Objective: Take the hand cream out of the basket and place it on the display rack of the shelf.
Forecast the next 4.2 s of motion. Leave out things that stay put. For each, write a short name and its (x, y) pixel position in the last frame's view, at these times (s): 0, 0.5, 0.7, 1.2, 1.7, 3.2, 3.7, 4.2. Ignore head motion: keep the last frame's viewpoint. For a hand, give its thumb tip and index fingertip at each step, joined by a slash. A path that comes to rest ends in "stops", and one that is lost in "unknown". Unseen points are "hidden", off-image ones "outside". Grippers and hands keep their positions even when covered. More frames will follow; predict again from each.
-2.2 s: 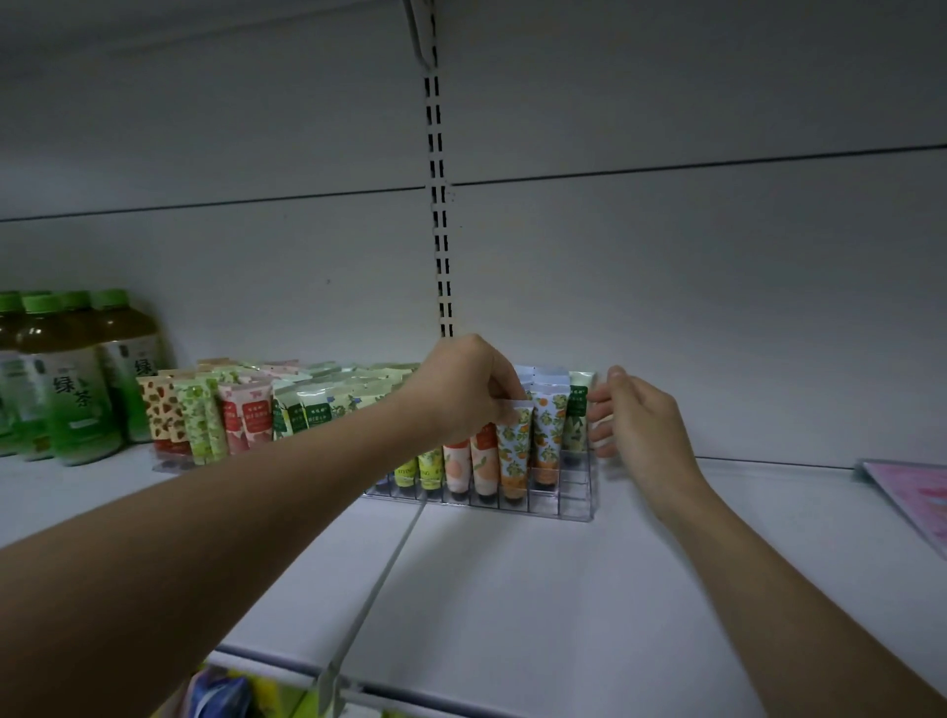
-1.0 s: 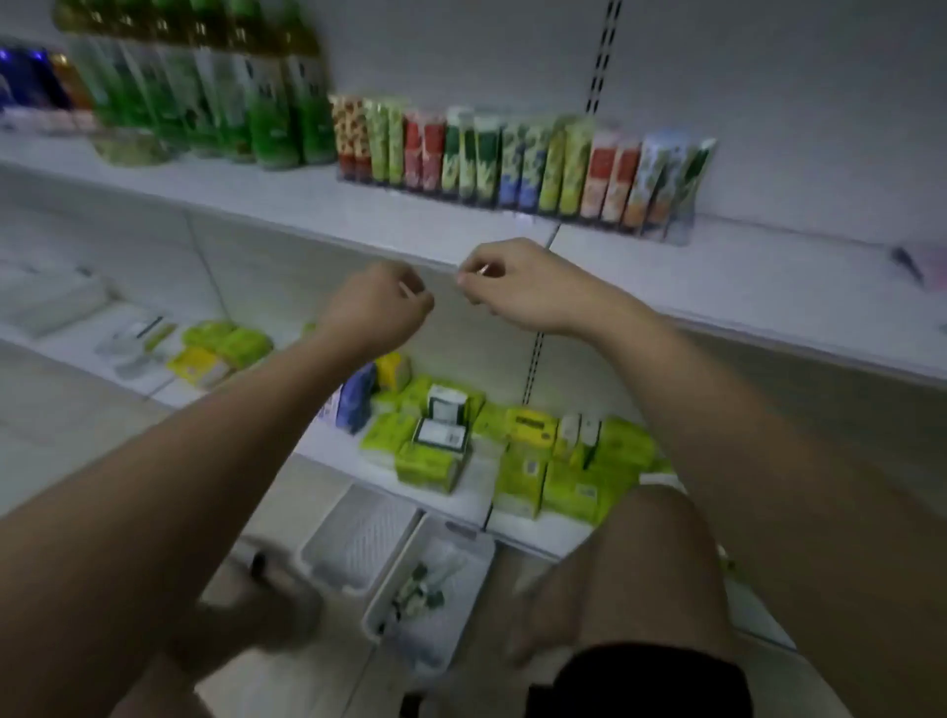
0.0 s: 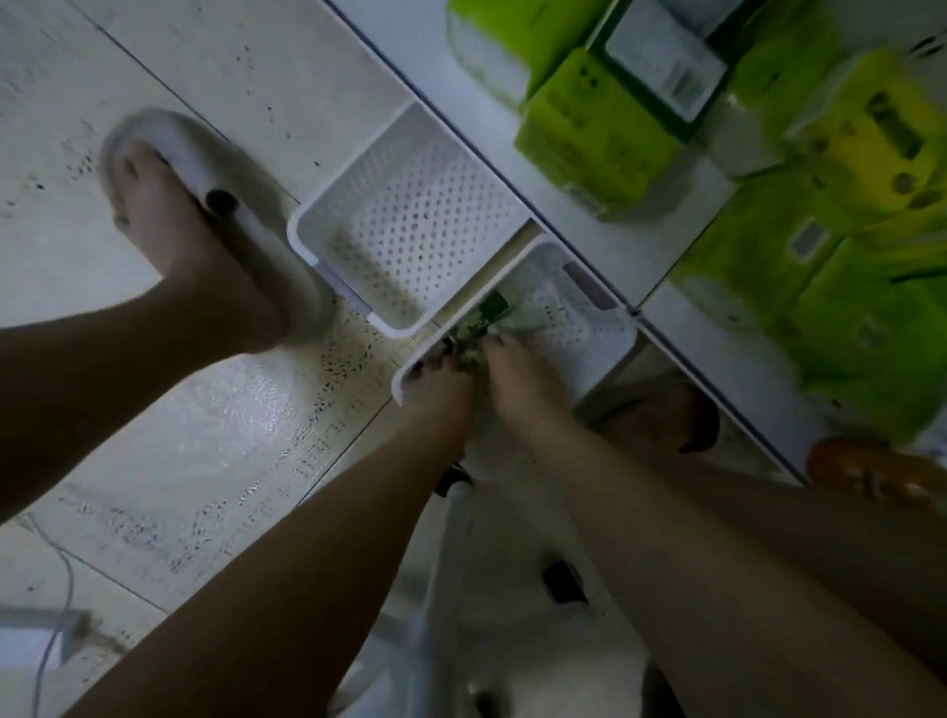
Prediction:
green floral hand cream tube: hidden (496, 353) (539, 326) hidden hidden hidden hidden hidden
left hand: (465, 402)/(462, 373) (477, 374)/(469, 374) (496, 355)/(491, 343) unknown
right hand: (496, 370)/(486, 348) (507, 365)/(504, 345) (544, 349)/(556, 329) unknown

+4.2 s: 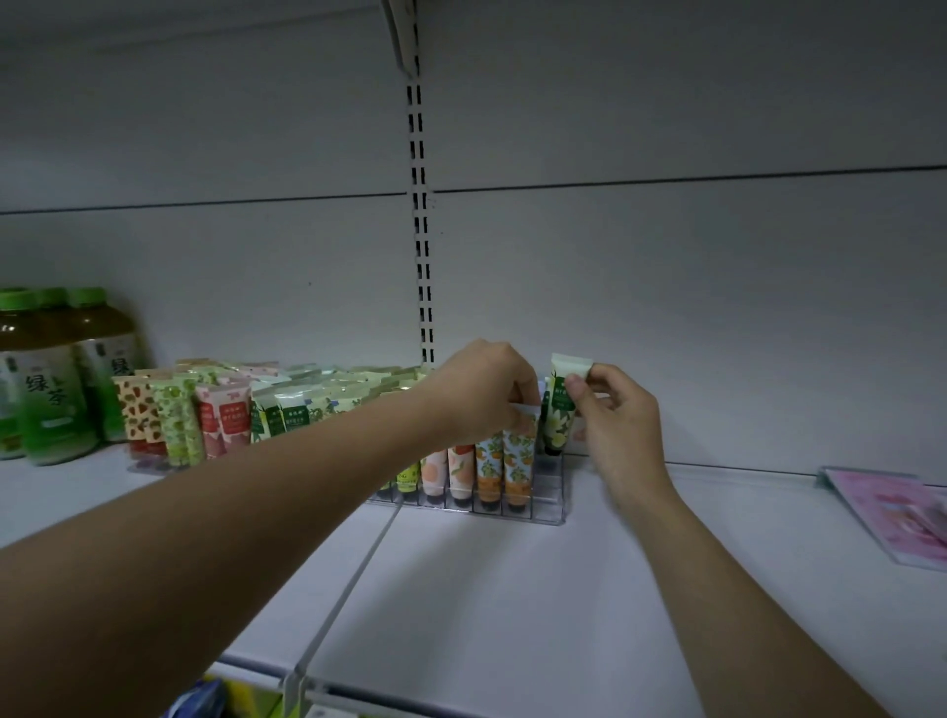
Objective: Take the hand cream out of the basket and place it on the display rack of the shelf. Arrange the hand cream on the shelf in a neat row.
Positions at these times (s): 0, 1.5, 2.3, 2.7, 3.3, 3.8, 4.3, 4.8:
green floral hand cream tube: hidden hidden hidden hidden hidden outside outside (454, 497)
green floral hand cream tube: hidden hidden hidden hidden outside outside outside (653, 508)
left hand: (525, 422)/(533, 401) (194, 607)/(183, 579) outside outside outside outside outside (454, 467)/(455, 428)
right hand: (572, 377)/(567, 379) (110, 631)/(182, 610) outside outside outside outside outside (659, 465)/(651, 457)

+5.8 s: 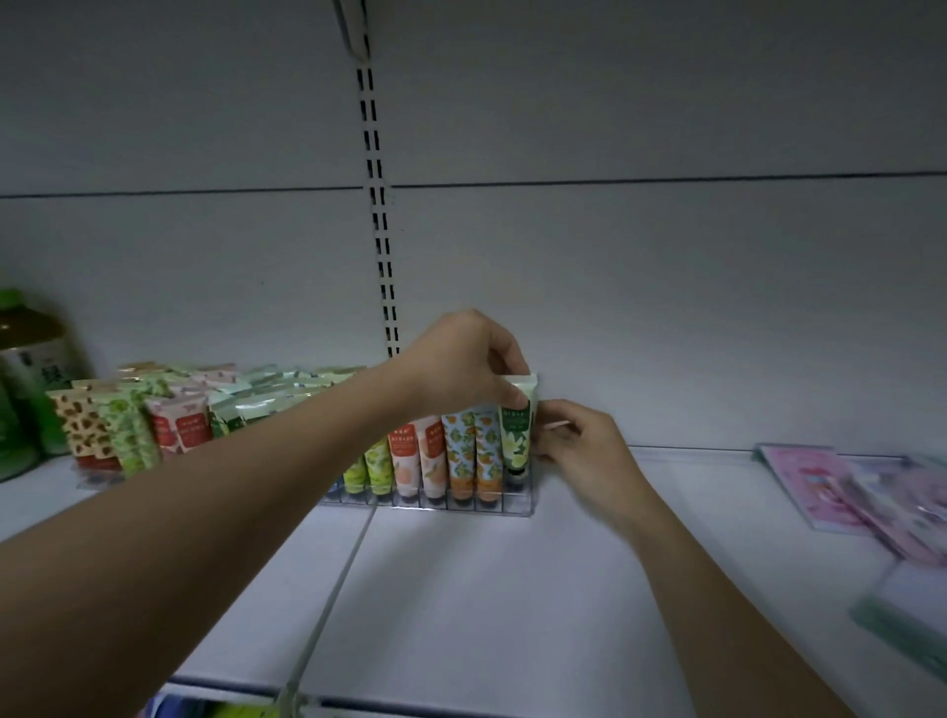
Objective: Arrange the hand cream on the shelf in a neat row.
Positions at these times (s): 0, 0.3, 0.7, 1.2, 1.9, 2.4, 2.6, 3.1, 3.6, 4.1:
green floral hand cream tube: (516, 428) (519, 446) stops
left hand: (525, 400)/(525, 385) (528, 419)/(532, 397) (516, 413)/(525, 381) (484, 350)/(493, 340) (471, 363)/(487, 361) (470, 369)/(481, 362) (472, 367)/(482, 359) (461, 368)/(475, 361) (460, 361)/(472, 352) (469, 377)/(468, 376)
right hand: (536, 434)/(517, 416) (581, 410)/(569, 406) (586, 414)/(584, 401) (513, 342)/(502, 341) (496, 371)/(487, 370) (495, 369)/(486, 369) (491, 371)/(484, 368) (504, 362)/(473, 368) (490, 361)/(477, 354) (491, 377)/(485, 379)

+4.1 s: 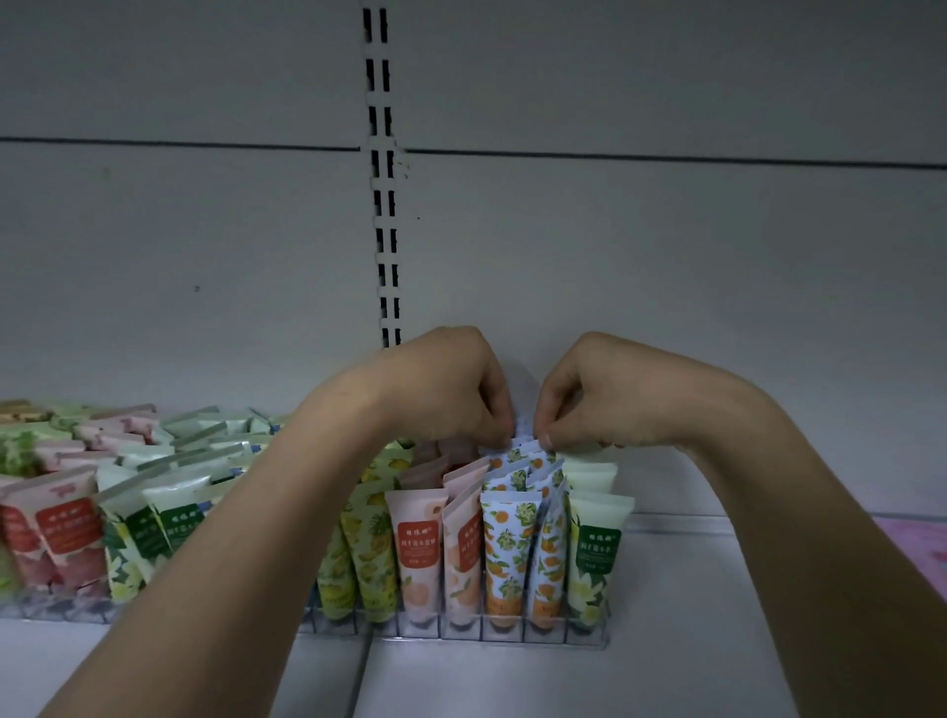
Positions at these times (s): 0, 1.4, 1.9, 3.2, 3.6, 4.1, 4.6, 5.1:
left hand: (511, 436)/(511, 437) (523, 428)/(525, 432) (515, 502)/(513, 498) (557, 445)/(568, 448) (443, 418)/(451, 402) (390, 440)/(400, 436) (424, 416)/(433, 417) (421, 417)/(432, 424)
right hand: (542, 436)/(534, 440) (544, 448)/(542, 446) (554, 501)/(538, 493) (623, 467)/(616, 474) (597, 440)/(587, 422) (527, 399)/(511, 401) (467, 402)/(461, 404) (461, 416)/(443, 417)

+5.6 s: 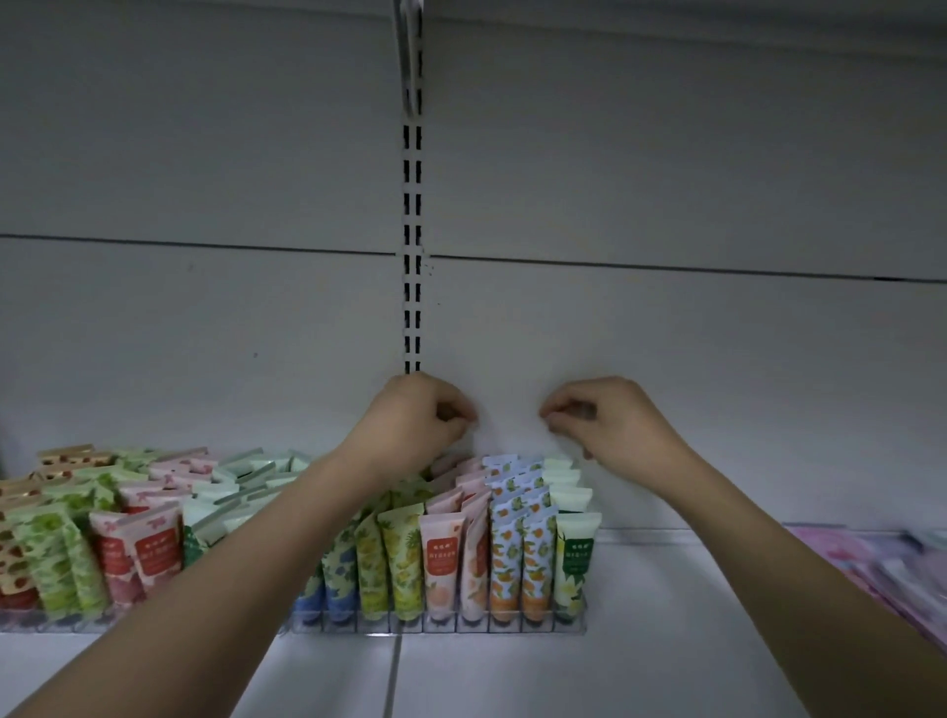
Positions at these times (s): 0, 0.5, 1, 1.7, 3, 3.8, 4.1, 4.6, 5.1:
left hand: (459, 418)/(474, 412) (526, 441)/(525, 445) (519, 445)/(509, 457) (536, 462)/(535, 463) (545, 490)/(539, 484) (551, 519)/(543, 501) (536, 477)/(524, 470) (445, 447)/(447, 437) (437, 459)/(447, 451)
right hand: (553, 417)/(543, 417) (567, 457)/(560, 457) (582, 461)/(578, 469) (577, 474)/(572, 476) (576, 488)/(561, 486) (596, 514)/(584, 518) (602, 488)/(594, 489) (499, 441)/(485, 434) (468, 458)/(454, 457)

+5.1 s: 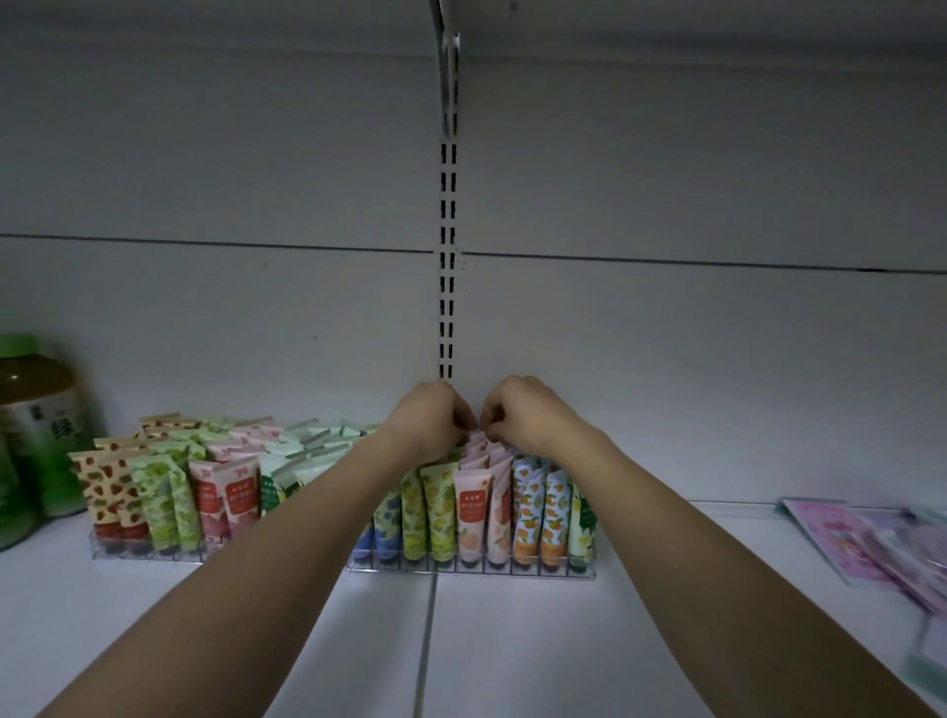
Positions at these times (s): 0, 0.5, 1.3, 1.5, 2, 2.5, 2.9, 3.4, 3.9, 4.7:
left hand: (466, 429)/(474, 423) (474, 426)/(476, 430) (471, 452)/(471, 451) (470, 455)/(476, 453) (475, 473)/(485, 465) (474, 470)/(482, 465) (490, 471)/(492, 477) (437, 407)/(444, 407) (427, 414)/(430, 417) (415, 419)/(430, 423)
right hand: (493, 429)/(481, 429) (499, 440)/(489, 436) (496, 449)/(493, 453) (497, 449)/(495, 454) (512, 468)/(486, 475) (505, 481)/(499, 483) (502, 479)/(503, 482) (513, 400)/(509, 407) (454, 412)/(448, 415) (453, 427)/(440, 427)

